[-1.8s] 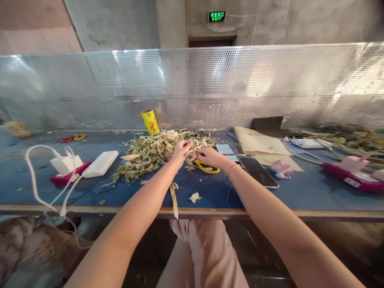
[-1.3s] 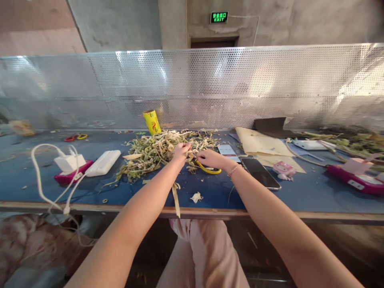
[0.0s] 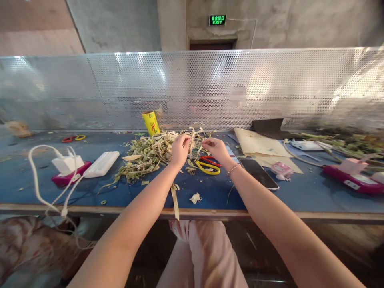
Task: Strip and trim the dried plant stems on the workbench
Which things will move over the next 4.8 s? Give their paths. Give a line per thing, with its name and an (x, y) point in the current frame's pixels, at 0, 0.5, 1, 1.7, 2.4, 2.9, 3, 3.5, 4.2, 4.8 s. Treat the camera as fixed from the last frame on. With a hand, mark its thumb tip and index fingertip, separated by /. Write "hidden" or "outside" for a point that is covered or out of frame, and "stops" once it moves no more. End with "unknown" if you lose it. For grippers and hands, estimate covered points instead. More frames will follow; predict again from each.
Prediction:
pale curly dried plant stem: (196, 140) (199, 148) (197, 152) (198, 150) (197, 148) stops
left hand: (189, 141)/(192, 141) (197, 151)/(199, 150) (199, 153)/(199, 151) (200, 150)/(196, 148) (198, 149)/(195, 145) (197, 148)/(194, 145) (195, 149)/(191, 145) (196, 152)/(193, 148) (193, 146)/(193, 145) (198, 148)/(195, 146)

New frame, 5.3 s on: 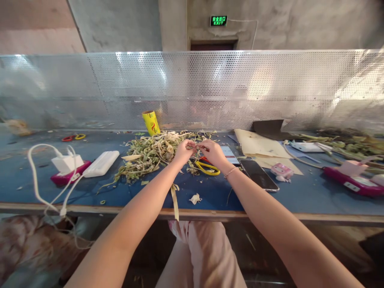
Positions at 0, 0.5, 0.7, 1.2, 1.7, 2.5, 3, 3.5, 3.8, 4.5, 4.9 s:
scissors with red and yellow handles: (204, 166) (204, 166) (204, 166) (204, 166) (204, 166) (204, 166) (204, 166) (204, 166) (203, 163) (209, 140) (211, 140)
pale curly dried plant stem: (197, 147) (197, 146) (198, 146) (197, 147) (197, 146) (191, 141) (189, 143) (188, 137) (176, 137) (172, 135) (152, 137)
left hand: (197, 150)/(195, 145) (196, 151)/(196, 150) (197, 150)/(197, 149) (197, 149)/(197, 150) (197, 145)/(194, 147) (182, 140)/(181, 140) (181, 141)/(180, 141) (181, 137)/(179, 140) (175, 140)/(173, 140) (176, 138)/(174, 138) (156, 141)/(151, 140)
right hand: (201, 149)/(195, 148) (201, 149)/(196, 146) (201, 148)/(198, 144) (203, 147)/(198, 144) (200, 150)/(200, 146) (199, 149)/(199, 152) (195, 154)/(198, 157) (206, 144)/(205, 146) (207, 167)/(207, 164) (210, 150)/(214, 144) (211, 148)/(218, 142)

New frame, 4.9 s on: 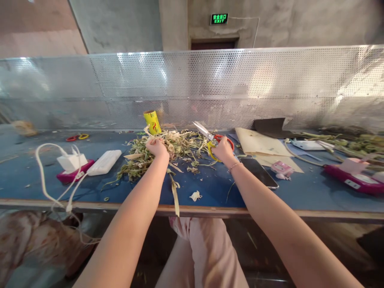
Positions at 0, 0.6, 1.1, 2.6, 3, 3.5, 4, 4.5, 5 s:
scissors with red and yellow handles: (211, 138) (201, 145) (202, 143) (201, 139) (199, 147) stops
pale curly dried plant stem: (154, 136) (168, 131) (174, 131) stops
left hand: (157, 140)/(153, 139) (172, 137)/(171, 135) (178, 137)/(176, 135) (179, 139)/(175, 135) stops
right hand: (212, 147)/(218, 141) (202, 151)/(205, 143) (203, 151)/(206, 143) (204, 147)/(205, 143) (200, 153)/(202, 150) stops

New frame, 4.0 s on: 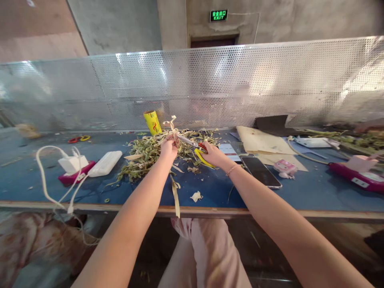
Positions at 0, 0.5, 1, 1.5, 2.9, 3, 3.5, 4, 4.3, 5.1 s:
scissors with red and yellow handles: (197, 146) (197, 146) (197, 147) (197, 147) (205, 160) stops
pale curly dried plant stem: (172, 131) (174, 131) (174, 131) (175, 131) (188, 135) (190, 135) (199, 137) stops
left hand: (177, 140)/(173, 134) (178, 141)/(174, 135) (178, 141)/(174, 135) (178, 141)/(174, 134) (190, 143)/(184, 139) (192, 144)/(186, 140) (200, 150)/(198, 140) (201, 149)/(198, 142) (203, 144)/(199, 146) (200, 144)/(196, 146)
right hand: (199, 153)/(201, 149) (199, 153)/(201, 150) (200, 152)/(202, 152) (198, 151)/(204, 154) (199, 146)/(201, 143) (199, 143)/(201, 141) (203, 137)/(202, 140) (199, 141)/(205, 142) stops

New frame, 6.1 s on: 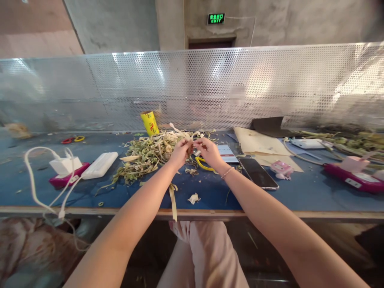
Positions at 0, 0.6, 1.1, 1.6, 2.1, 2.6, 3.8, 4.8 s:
pale curly dried plant stem: (191, 139) (194, 140) (198, 139) (199, 141) (196, 142) (191, 141) (188, 138) (192, 138)
left hand: (194, 140)/(190, 146) (194, 142)/(193, 141) (194, 143)/(195, 142) (195, 145)/(196, 142) (195, 141)/(194, 144) (188, 137)/(189, 141) (183, 133)/(185, 140) (196, 140)/(195, 143)
right hand: (195, 145)/(193, 146) (212, 131)/(207, 134) (197, 143)/(199, 143) (199, 144)/(200, 148) (195, 149)/(193, 151) (194, 150)/(194, 153) (193, 151)/(192, 146) (198, 142)/(199, 144)

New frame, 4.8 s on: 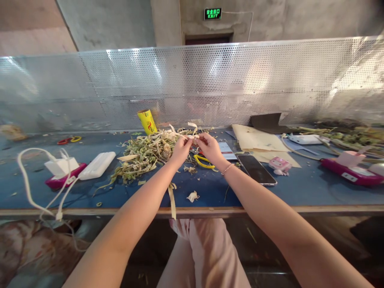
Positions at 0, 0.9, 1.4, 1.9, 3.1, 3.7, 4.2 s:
pale curly dried plant stem: (190, 136) (195, 137) (198, 139) stops
left hand: (194, 138)/(193, 141) (194, 142)/(193, 140) (197, 142)/(194, 141) (196, 146)/(197, 143) stops

